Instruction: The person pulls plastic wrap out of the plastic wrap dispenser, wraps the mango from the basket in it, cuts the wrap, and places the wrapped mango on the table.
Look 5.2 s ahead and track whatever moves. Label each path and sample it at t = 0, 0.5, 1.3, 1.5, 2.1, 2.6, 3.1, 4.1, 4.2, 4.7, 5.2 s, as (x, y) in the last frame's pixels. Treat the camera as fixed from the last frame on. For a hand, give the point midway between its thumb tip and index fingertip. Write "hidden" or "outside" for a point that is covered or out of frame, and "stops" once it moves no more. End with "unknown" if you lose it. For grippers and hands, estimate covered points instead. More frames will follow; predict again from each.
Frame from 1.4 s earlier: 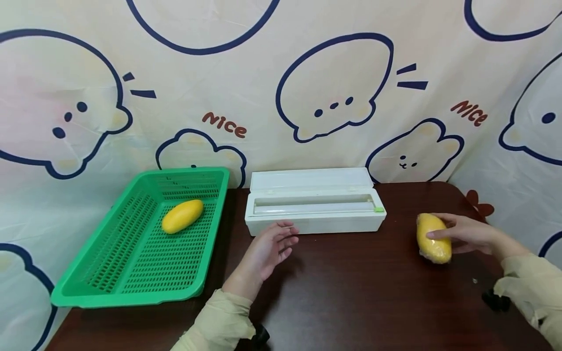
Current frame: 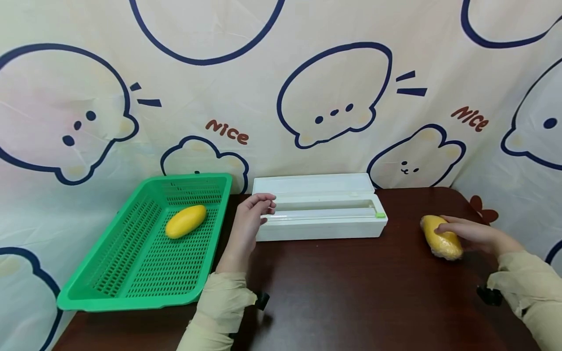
yellow mango in plastic wrap: (441, 238) (430, 229) stops
clear plastic wrap sheet: (317, 214) (317, 214) (317, 214) (315, 214) (314, 212) (314, 207) (315, 202) (316, 194) (316, 194) (316, 190) (317, 189)
left hand: (266, 200) (267, 206) (258, 215) (259, 217) (256, 215) (258, 207) (256, 199) (251, 184) (251, 183) (248, 179) (246, 175)
right hand: (437, 223) (435, 210) (362, 212) (362, 215) (362, 212) (362, 203) (365, 193) (370, 179) (371, 178) (375, 172) (380, 166)

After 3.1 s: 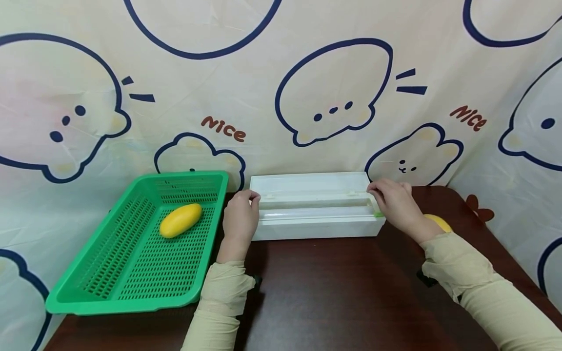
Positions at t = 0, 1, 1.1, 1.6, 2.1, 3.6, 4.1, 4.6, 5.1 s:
clear plastic wrap sheet: (313, 202) (315, 194) (315, 194) (315, 190) (317, 188) (323, 199) (326, 225) (326, 255) (316, 265)
left hand: (253, 198) (249, 183) (248, 182) (245, 178) (243, 173) (245, 183) (256, 230) (259, 288) (253, 305)
right hand: (364, 192) (369, 178) (370, 177) (375, 171) (380, 166) (397, 180) (404, 245) (392, 292) (377, 305)

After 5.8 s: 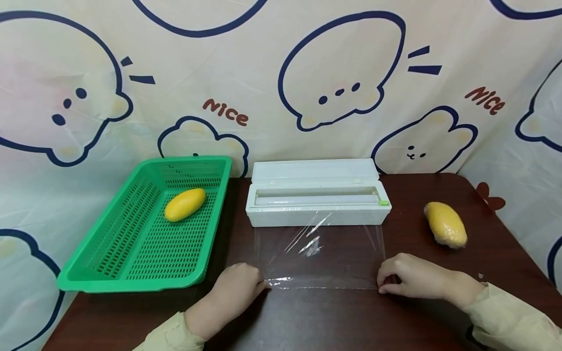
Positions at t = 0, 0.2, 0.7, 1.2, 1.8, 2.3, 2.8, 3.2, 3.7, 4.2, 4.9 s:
yellow mango: (185, 205) (185, 205) (185, 205) (185, 205) (185, 205) (185, 205) (183, 207) (175, 199) (185, 187) (232, 188) (319, 247)
left hand: (255, 288) (256, 287) (250, 300) (237, 225) (203, 172) (194, 194) (192, 202) (189, 191) (200, 178) (245, 181) (328, 247)

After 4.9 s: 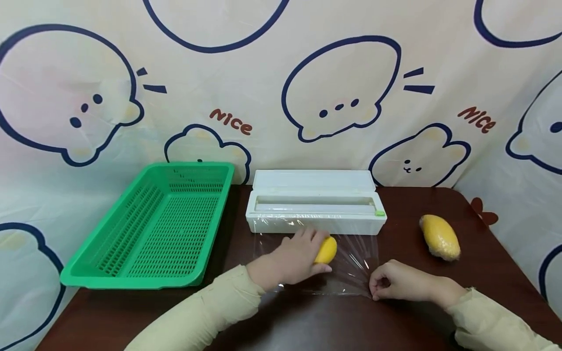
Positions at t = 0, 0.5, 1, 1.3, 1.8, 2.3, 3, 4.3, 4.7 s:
clear plastic wrap sheet: (317, 258) (317, 257) (317, 255) (316, 252) (313, 244) (314, 242) stops
left hand: (324, 252) (328, 262) (329, 266) (320, 265) (315, 267) (308, 267) (301, 267) (266, 254) (295, 250)
right hand: (369, 298) (370, 299) (372, 292) (367, 274) (336, 244) (314, 243) (314, 248) stops

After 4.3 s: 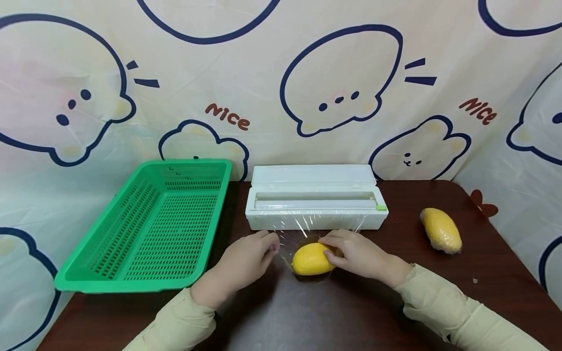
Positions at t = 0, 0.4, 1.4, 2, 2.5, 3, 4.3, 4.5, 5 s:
yellow mango: (313, 259) (313, 259) (318, 255) (315, 252) (316, 249) (317, 247) (312, 239) (313, 235) (311, 230)
clear plastic wrap sheet: (314, 239) (314, 237) (317, 234) (315, 232) (316, 230) (317, 229) (312, 222) stops
left hand: (267, 253) (297, 248) (308, 254) (304, 260) (309, 251) (307, 248) (311, 237) (311, 238) (299, 230)
right hand: (316, 247) (316, 246) (316, 256) (314, 253) (313, 249) (324, 245) (304, 233) (305, 230) (308, 230)

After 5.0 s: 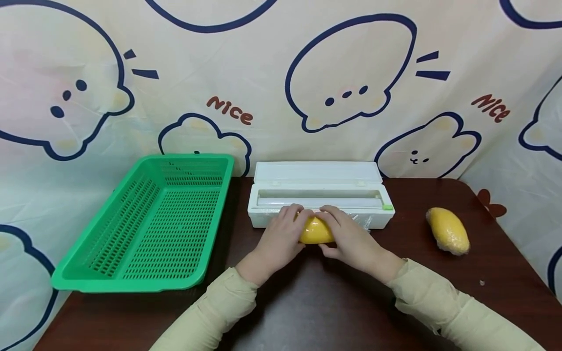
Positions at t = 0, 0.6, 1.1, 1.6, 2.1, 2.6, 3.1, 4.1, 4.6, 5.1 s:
yellow mango: (315, 229) (316, 227) (316, 226) (316, 228) (315, 229) (315, 232) (315, 235) (316, 242) (320, 241) (319, 238)
left hand: (303, 230) (303, 228) (298, 227) (298, 230) (299, 232) (299, 235) (299, 238) (303, 239) (312, 248) (307, 239)
right hand: (312, 230) (316, 225) (319, 228) (320, 229) (319, 229) (319, 230) (321, 235) (322, 241) (322, 241) (317, 239)

